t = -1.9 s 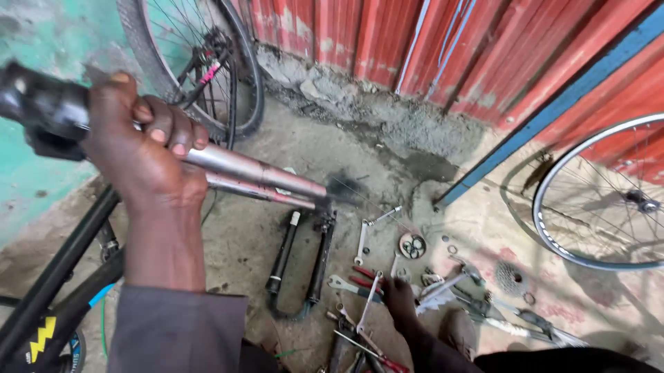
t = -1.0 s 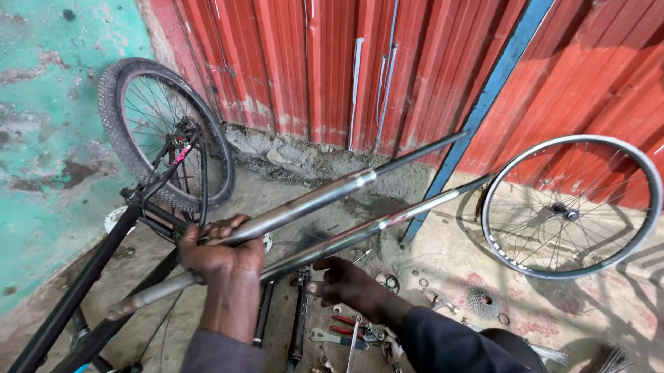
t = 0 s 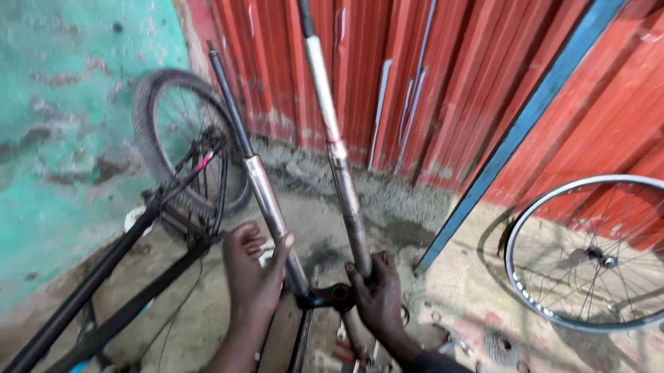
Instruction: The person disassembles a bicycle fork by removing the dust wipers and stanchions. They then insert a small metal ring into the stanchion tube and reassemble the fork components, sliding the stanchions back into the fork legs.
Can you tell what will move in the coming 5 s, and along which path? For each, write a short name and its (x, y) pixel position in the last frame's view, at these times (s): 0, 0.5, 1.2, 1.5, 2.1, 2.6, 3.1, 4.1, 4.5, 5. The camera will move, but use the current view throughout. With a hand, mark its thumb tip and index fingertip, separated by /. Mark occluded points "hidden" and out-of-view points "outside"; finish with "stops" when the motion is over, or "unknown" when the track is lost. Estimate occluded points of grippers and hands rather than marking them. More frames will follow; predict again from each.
silver fork stanchion assembly: (316, 207) (307, 263) (323, 261) (330, 276) (365, 315) (360, 323) (365, 321) stops
black fork lower legs: (299, 337) (299, 337) (299, 337) (299, 337) (277, 317) (285, 249) (267, 249) (265, 296) (268, 257) (257, 241)
left hand: (289, 245)/(255, 229) (283, 255)/(284, 275) (314, 269)/(312, 282) (321, 268)/(318, 289) (303, 342)/(287, 342) (293, 239)/(298, 251) (232, 243)/(240, 238) (269, 238)/(277, 241) (265, 240)/(274, 256) (259, 247)/(259, 248)
right hand: (350, 267)/(362, 277) (343, 301)/(357, 299) (324, 341)/(322, 319) (306, 344)/(318, 352) (341, 344)/(355, 358) (338, 332)/(352, 333) (347, 234)/(327, 262) (279, 302)/(294, 310) (295, 327)/(293, 320) (347, 254)/(349, 246)

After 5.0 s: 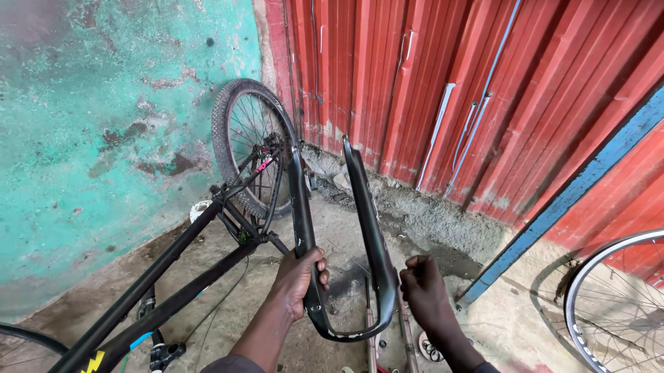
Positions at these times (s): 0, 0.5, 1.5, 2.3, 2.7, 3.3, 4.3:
black fork lower legs: (340, 247) (348, 245) (293, 277) (296, 278) (294, 280) (294, 281) (306, 271)
small metal ring: hidden hidden hidden (367, 310) (369, 304) (371, 297) hidden
left hand: (321, 254)/(322, 255) (335, 255)/(332, 256) (294, 253)/(297, 260) (287, 251)/(291, 262) (293, 254)/(293, 261) (300, 255)/(300, 261) (304, 248)/(300, 258)
right hand: (404, 275)/(406, 267) (409, 263)/(393, 258) (356, 325)/(351, 313) (364, 312)/(362, 300) (365, 313)/(349, 315) (361, 306)/(367, 290) (444, 262)/(437, 261)

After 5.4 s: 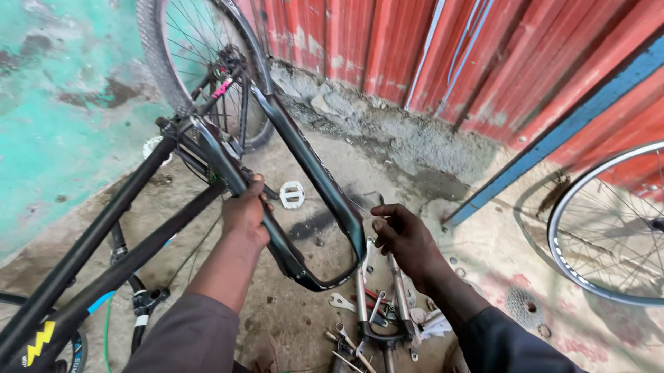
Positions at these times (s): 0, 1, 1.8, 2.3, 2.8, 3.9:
black fork lower legs: (288, 205) (310, 200) (291, 207) (284, 217) (290, 233) (296, 236)
small metal ring: hidden (400, 202) (410, 193) (405, 192) (418, 182) (403, 190)
left hand: (255, 177)/(256, 193) (279, 186)/(274, 202) (277, 187)/(268, 204) (289, 190)/(279, 206) (301, 196)/(294, 210) (314, 196)/(307, 216)
right hand: (374, 224)/(372, 215) (402, 210)/(395, 194) (408, 195)/(407, 189) (402, 198)/(402, 186) (416, 187)/(421, 180) (397, 199)/(406, 184)

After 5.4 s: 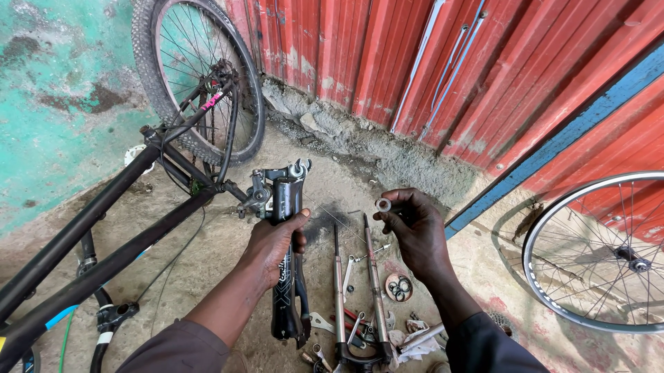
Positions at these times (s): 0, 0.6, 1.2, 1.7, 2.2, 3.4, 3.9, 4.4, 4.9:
silver fork stanchion assembly: (358, 300) (358, 300) (358, 300) (358, 300) (376, 281) (384, 257) (388, 248) (364, 255) (357, 258)
black fork lower legs: (287, 254) (280, 274) (271, 307) (254, 314) stops
small metal ring: (383, 205) (399, 201) (416, 225) (415, 214) hidden hidden hidden hidden hidden
left hand: (307, 214)/(299, 234) (298, 242)/(295, 252) (274, 283)/(263, 296) (345, 304)/(333, 305) (374, 284)/(374, 294) (359, 258)/(343, 269) (367, 259)/(358, 265) (342, 258)/(330, 269) (329, 251)/(310, 264)
right hand: (381, 212)/(385, 199) (395, 208)/(402, 195) (422, 230)/(418, 221) (421, 223)/(414, 214) (453, 206)/(453, 201) (486, 128)/(465, 131) (495, 136)/(466, 149) (470, 128)/(447, 139) (437, 125)/(406, 143)

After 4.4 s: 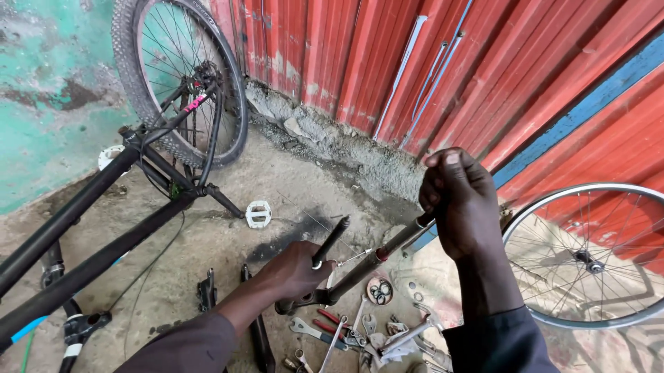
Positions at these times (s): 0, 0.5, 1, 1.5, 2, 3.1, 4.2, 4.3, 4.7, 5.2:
silver fork stanchion assembly: (348, 271) (342, 272) (317, 273) (290, 259) (269, 262) (250, 254) (291, 269) (301, 265) (303, 251) (279, 237)
left hand: (327, 269)/(315, 280) (314, 262)/(295, 275) (377, 278)/(362, 228) (380, 236)/(367, 213) (348, 210)/(336, 215) (328, 207)/(310, 211) (278, 229)/(275, 247) (293, 272)/(282, 243) (289, 234)/(272, 264) (246, 195)/(237, 222)
right hand: (449, 153)/(428, 162) (418, 151)/(389, 165) (414, 147)/(392, 163) (351, 152)/(325, 168) (387, 155)/(372, 172) (295, 282)/(297, 275) (322, 274)/(323, 264) (325, 265)/(325, 259) (319, 261)/(324, 254) (360, 251)/(342, 235)

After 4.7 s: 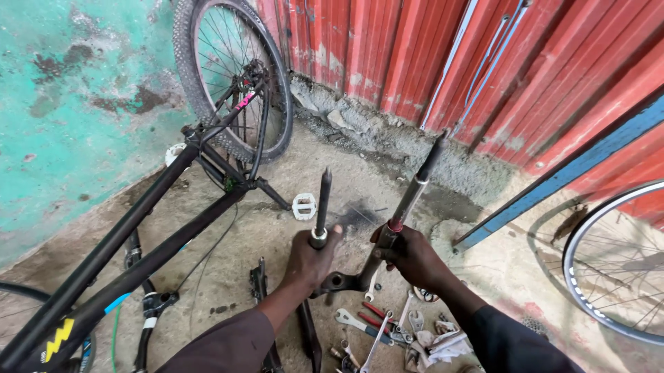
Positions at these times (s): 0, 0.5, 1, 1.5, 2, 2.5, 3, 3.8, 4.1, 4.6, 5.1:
silver fork stanchion assembly: (363, 243) (347, 230) (332, 235) (301, 247) (290, 259) (277, 233) (307, 234) (346, 252) (367, 256) (380, 273) (328, 267)
small metal ring: hidden hidden (460, 266) (413, 268) (374, 299) (352, 268) (362, 258) hidden hidden hidden hidden
left hand: (343, 224)/(328, 254) (304, 187)/(296, 214) (283, 179)/(269, 205) (273, 166)/(276, 178) (277, 182)/(281, 186) (266, 167)/(242, 167) (288, 178)/(284, 191) (320, 203)/(324, 220) (348, 215)/(342, 230) (402, 212)/(391, 195) (398, 238)/(402, 238)
right hand: (373, 252)/(378, 245) (436, 248)/(412, 229) (415, 304)/(438, 290) (376, 299)/(396, 280) (335, 352)/(345, 313) (343, 290)/(346, 255) (348, 272)/(352, 252) (458, 186)/(421, 160) (488, 142)/(452, 160) (509, 129)/(478, 164) (405, 148)/(384, 185)

